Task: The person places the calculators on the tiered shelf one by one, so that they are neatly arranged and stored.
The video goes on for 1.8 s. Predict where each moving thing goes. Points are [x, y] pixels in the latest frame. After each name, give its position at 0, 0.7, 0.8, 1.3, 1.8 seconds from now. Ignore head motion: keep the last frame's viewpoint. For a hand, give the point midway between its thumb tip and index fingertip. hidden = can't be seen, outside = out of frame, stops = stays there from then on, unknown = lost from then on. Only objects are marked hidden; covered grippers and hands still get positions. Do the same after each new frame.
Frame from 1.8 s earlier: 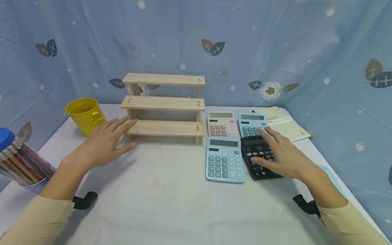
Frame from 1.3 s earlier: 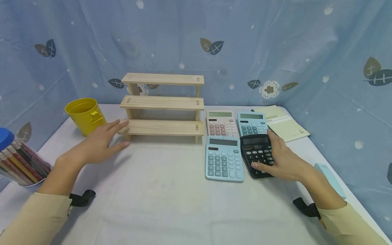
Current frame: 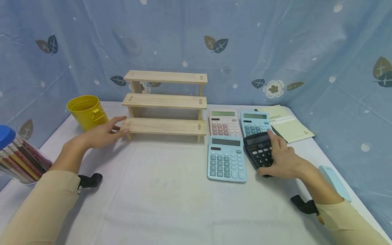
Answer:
black calculator: [265, 154] [267, 133] [266, 131] [251, 116] [229, 102]
right hand: [264, 150] [273, 132] [272, 130] [256, 116] [235, 101]

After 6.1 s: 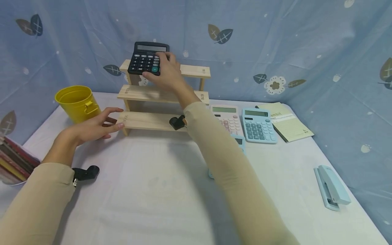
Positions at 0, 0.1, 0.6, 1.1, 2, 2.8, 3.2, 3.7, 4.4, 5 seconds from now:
right hand: [149, 60] [151, 61] [166, 69] [179, 88] [220, 106] [241, 115] [248, 117] [252, 118] [256, 122] [261, 119]

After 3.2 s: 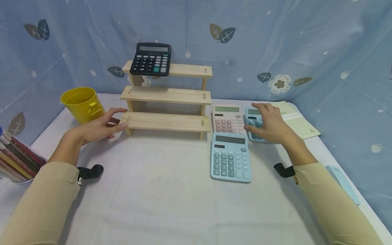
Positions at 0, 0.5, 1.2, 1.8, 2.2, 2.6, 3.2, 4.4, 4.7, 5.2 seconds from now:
light blue calculator: [260, 125] [260, 125] [262, 124] [263, 124] [266, 114] [265, 107] [252, 97] [209, 76] [200, 70] [191, 65]
right hand: [251, 116] [256, 118] [260, 121] [264, 118] [268, 112] [267, 105] [254, 96] [210, 74] [201, 68] [189, 63]

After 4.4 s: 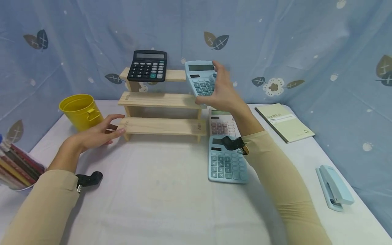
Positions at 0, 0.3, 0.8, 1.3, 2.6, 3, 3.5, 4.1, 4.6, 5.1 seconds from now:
light blue calculator: [203, 80] [195, 75] [187, 70] [186, 69] stops
right hand: [205, 79] [197, 73] [185, 68] [181, 70] [181, 67] [187, 70] [198, 78] [212, 95] [220, 112] [223, 128]

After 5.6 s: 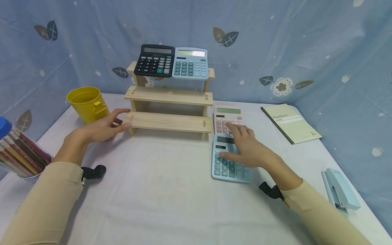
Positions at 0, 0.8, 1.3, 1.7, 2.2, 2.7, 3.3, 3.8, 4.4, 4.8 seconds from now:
light blue calculator: [232, 159] [234, 158] [236, 161] [237, 157] [238, 155] [238, 143] [231, 132] [217, 126] [198, 120] [187, 116]
right hand: [225, 139] [218, 147] [227, 159] [232, 155] [233, 153] [237, 140] [230, 131] [216, 126] [196, 121] [185, 117]

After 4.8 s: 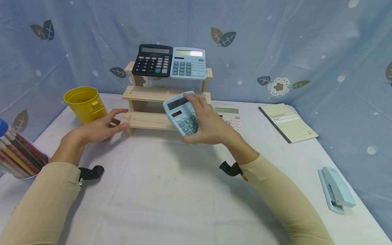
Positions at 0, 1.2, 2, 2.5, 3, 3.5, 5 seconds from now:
light blue calculator: [185, 116] [155, 101] [152, 95] [150, 91] stops
right hand: [183, 116] [152, 104] [151, 98] [146, 93] [144, 91] [144, 91] [193, 110]

